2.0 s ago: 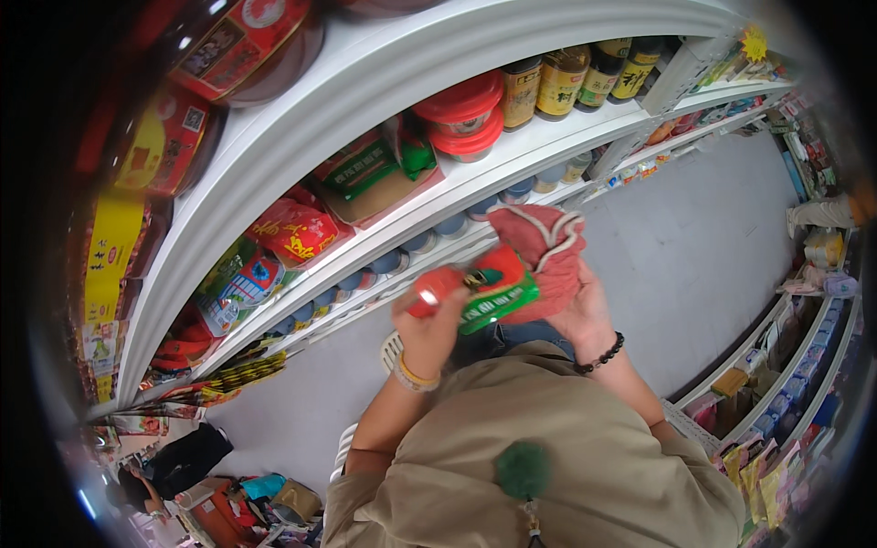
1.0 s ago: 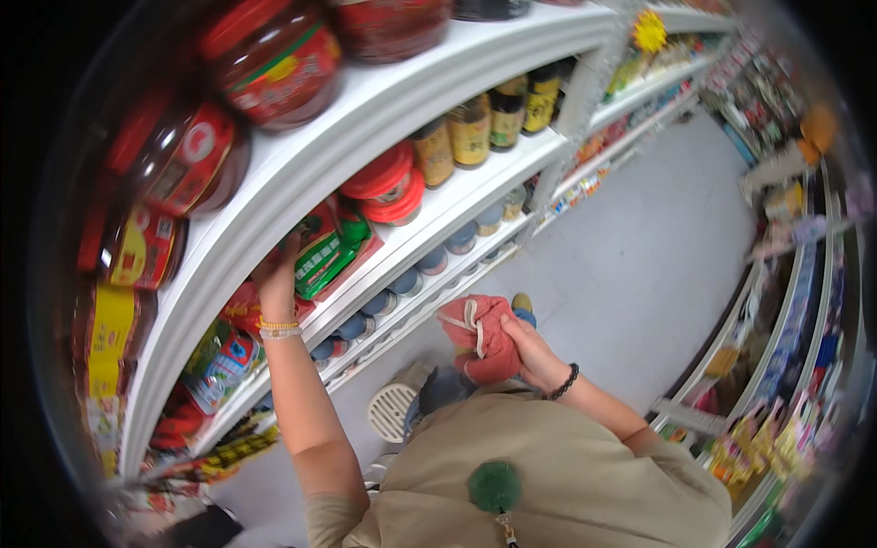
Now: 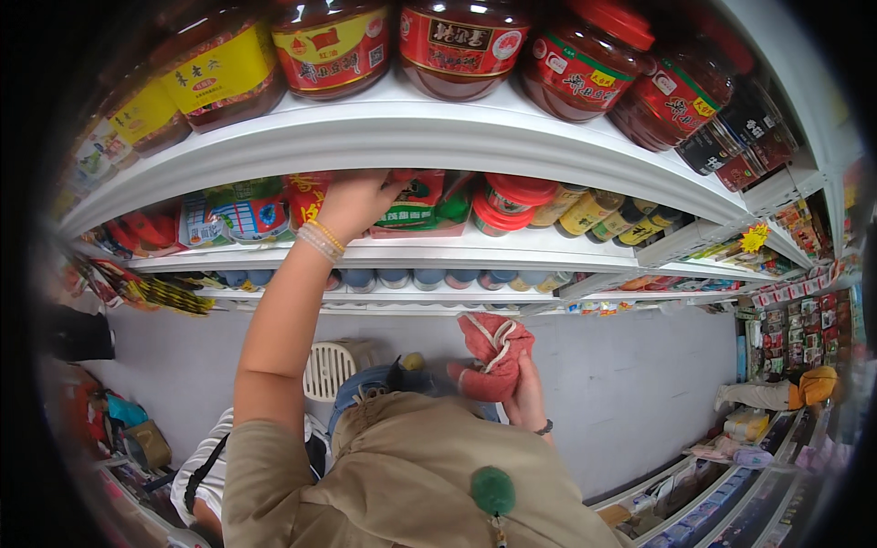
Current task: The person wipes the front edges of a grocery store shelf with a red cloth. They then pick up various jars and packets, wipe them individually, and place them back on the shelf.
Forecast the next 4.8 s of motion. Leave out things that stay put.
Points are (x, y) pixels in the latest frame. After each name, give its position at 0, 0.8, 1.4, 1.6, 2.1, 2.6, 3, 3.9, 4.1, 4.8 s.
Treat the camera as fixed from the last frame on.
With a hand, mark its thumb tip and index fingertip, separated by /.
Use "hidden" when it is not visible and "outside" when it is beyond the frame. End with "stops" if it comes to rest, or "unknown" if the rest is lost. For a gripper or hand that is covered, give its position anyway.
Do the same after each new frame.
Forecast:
red cloth with white trim: (492, 356) (496, 363) (496, 360) (495, 361) (476, 355) (449, 369) (506, 327) (501, 356) (510, 366) (505, 366)
red and green sauce pouch: (456, 203) hidden hidden hidden (454, 210) (462, 300) (454, 295) (506, 389) (505, 401) (498, 403)
left hand: (409, 186)/(399, 164) (472, 177)/(461, 178) (460, 181)/(455, 188) (462, 171)/(456, 173) (430, 173)/(428, 200) (417, 284)/(431, 291) (466, 351)/(461, 309) (488, 430)/(490, 388) (496, 437)/(493, 402) (489, 440)/(483, 401)
right hand: (523, 350)/(502, 342) (528, 358)/(509, 346) (526, 353)/(508, 341) (527, 354)/(509, 342) (508, 344)/(486, 333) (502, 310)/(452, 298) (506, 317)/(491, 304) (536, 364)/(518, 360) (532, 372)/(517, 369) (522, 372)/(509, 369)

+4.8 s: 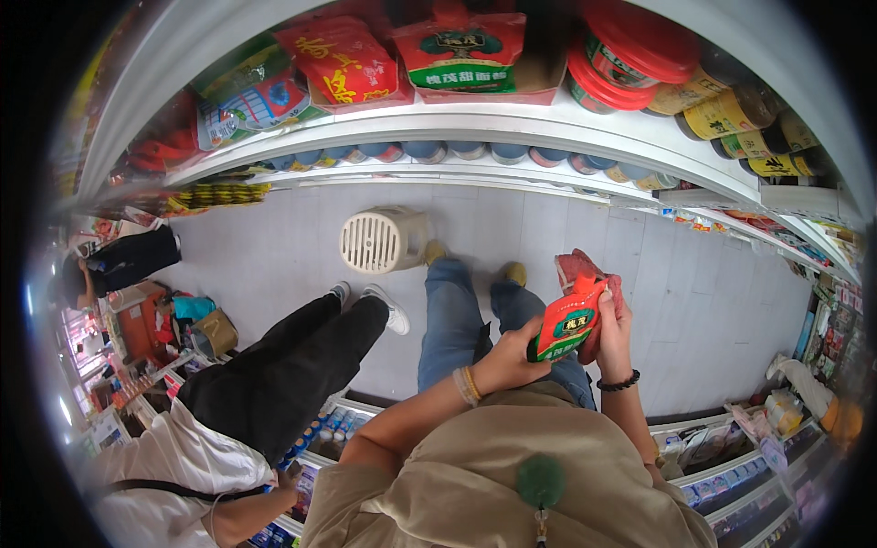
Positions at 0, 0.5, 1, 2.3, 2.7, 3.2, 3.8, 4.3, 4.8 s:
red cloth with white trim: (586, 278) (544, 256) (555, 307) hidden (578, 285) (558, 235) (525, 194) (527, 164) (533, 160)
red and green sauce pouch: (570, 322) (500, 301) (471, 218) (565, 64) (588, 64) (600, 76) (590, 63) (563, 52) (546, 57)
left hand: (550, 365)/(554, 316) (490, 338)/(504, 301) (506, 259)/(514, 218) (515, 92)/(492, 70) (536, 84)/(512, 62) (527, 96)/(510, 77) (550, 98)/(534, 60) (529, 60)/(523, 46) (518, 58)/(518, 33)
right hand: (605, 291)/(591, 281) (564, 289)/(562, 275) (575, 305)/(598, 278) unknown

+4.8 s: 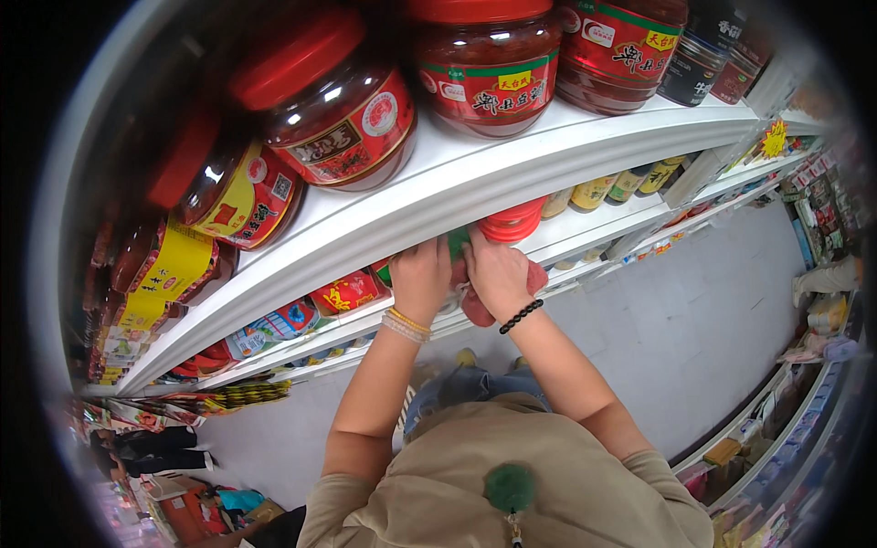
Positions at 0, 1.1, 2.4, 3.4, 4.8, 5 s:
red cloth with white trim: (486, 301) (485, 324) (581, 288) (720, 279) (719, 255) (712, 250)
red and green sauce pouch: (455, 245) (425, 262) (418, 255) stops
left hand: (444, 238)/(436, 220) (400, 250)/(393, 252) (523, 346)/(523, 337) unknown
right hand: (468, 247)/(472, 223) (463, 284)/(458, 243) (596, 284)/(602, 274) (730, 276)/(728, 265) (771, 91)/(790, 81) (801, 108)/(811, 95)

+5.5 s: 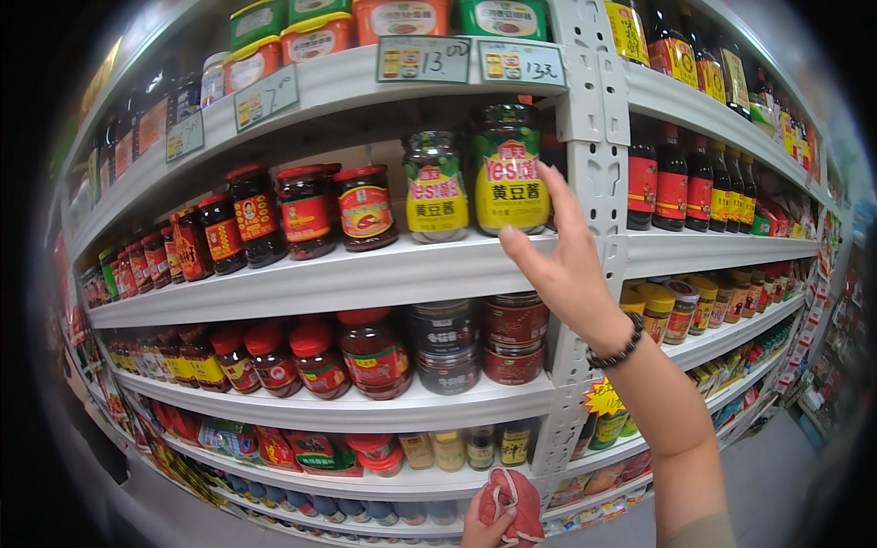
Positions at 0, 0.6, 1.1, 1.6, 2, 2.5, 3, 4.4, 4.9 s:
red cloth with white trim: (513, 507) (450, 516) (451, 517) (387, 465) (360, 520) (407, 513) (411, 512) (420, 523) (422, 518)
small soybean paste jar with green and yellow label: (434, 188) (439, 184) (446, 176) (449, 466) (421, 492) (422, 195) (427, 185) (418, 186) (418, 186)
short red-lidded jar with red and yellow label: (364, 208) (364, 208) (364, 208) (364, 208) (364, 208) (364, 208) (364, 208) (380, 203) (359, 179)
left hand: (509, 511)/(494, 484) (448, 519)/(441, 493) (441, 517)/(435, 488) (377, 472)/(388, 429) (358, 540)/(363, 506) (393, 509)/(393, 488) (404, 509)/(405, 488) (407, 515)/(409, 500) (408, 510)/(411, 496)
right hand: (510, 241)/(542, 167) (411, 201)/(475, 136) (414, 170)/(469, 142) (398, 503)/(459, 435) (412, 528)/(424, 456) (389, 213)/(469, 136) (401, 198)/(470, 126) (357, 214)/(418, 143) (339, 211)/(404, 126)

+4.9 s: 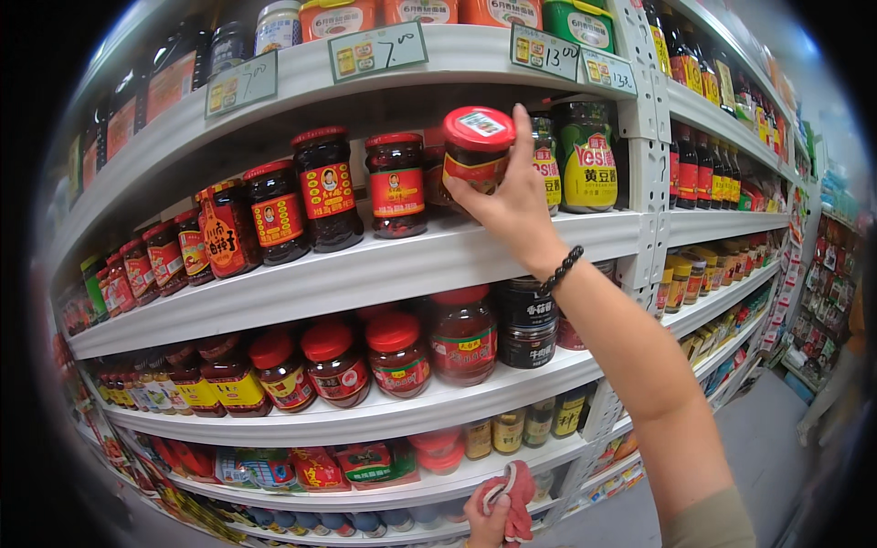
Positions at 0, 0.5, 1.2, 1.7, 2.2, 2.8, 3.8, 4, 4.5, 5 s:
red cloth with white trim: (511, 501) (471, 475) (567, 501) (518, 532) (472, 533) (448, 518) (448, 541) (445, 541) (452, 540) (455, 509)
short red-lidded jar with red and yellow label: (477, 153) (511, 460) (566, 422) (623, 375) (484, 167) (465, 186) (470, 178) stops
red-lidded chili jar with red portrait label: (397, 185) (397, 185) (397, 185) (397, 185) (397, 185) (397, 185) (397, 185) (398, 183) (410, 165) (514, 503)
left hand: (498, 497)/(493, 483) (458, 449)/(473, 421) (574, 517)/(571, 492) (521, 534)/(511, 524) (473, 528)/(466, 516) (451, 511)/(447, 497) (444, 535)/(431, 516) (441, 538)/(430, 518) (444, 535)/(434, 517) (449, 490)/(458, 462)
right hand: (454, 185)/(522, 110) (482, 489)/(532, 423) (545, 525)/(568, 467) (596, 438)/(658, 306) (462, 178)/(505, 132) (440, 192)/(486, 164) (398, 191)/(435, 145) (384, 205)/(444, 151) (385, 184)/(443, 147) (468, 530)/(491, 486)

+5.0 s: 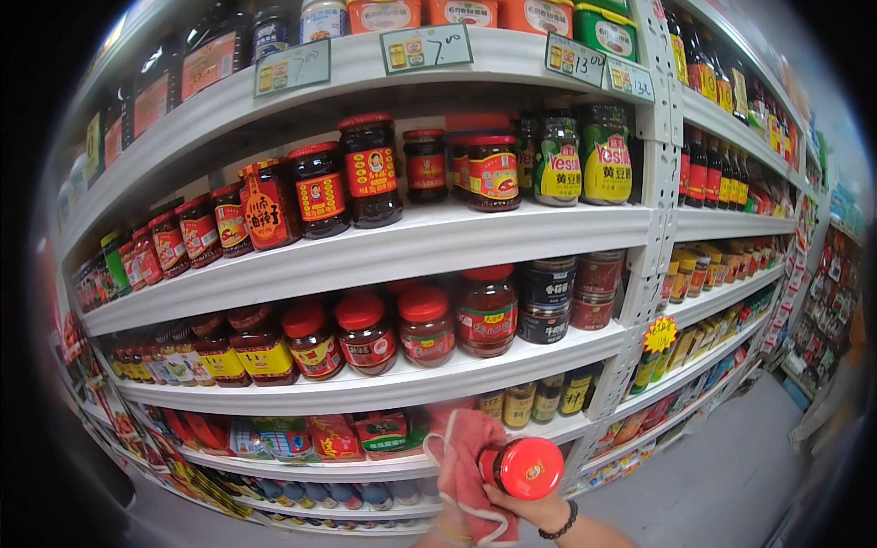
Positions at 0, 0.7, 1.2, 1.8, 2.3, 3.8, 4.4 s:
red cloth with white trim: (469, 473) (445, 501) (415, 491) (405, 486) (390, 492) (382, 461) (481, 476)
red-lidded chili jar with red portrait label: (521, 469) (505, 320) (437, 167) (431, 172) (420, 173) (420, 173) hidden
tall red-lidded chili jar with portrait label: (371, 170) (371, 170) (371, 170) (371, 170) (371, 170) (447, 448) (514, 499)
left hand: (464, 454)/(472, 429) (443, 494)/(444, 486) (410, 482)/(411, 475) (403, 479)/(403, 468) (385, 482)/(383, 471) (349, 438)/(393, 416) (493, 496)/(496, 448)
right hand: (479, 494)/(500, 453) (464, 369)/(481, 285) (414, 187)/(453, 149) (410, 196)/(458, 201) (389, 199)/(419, 165) (390, 470)/(448, 400) (494, 509)/(514, 459)

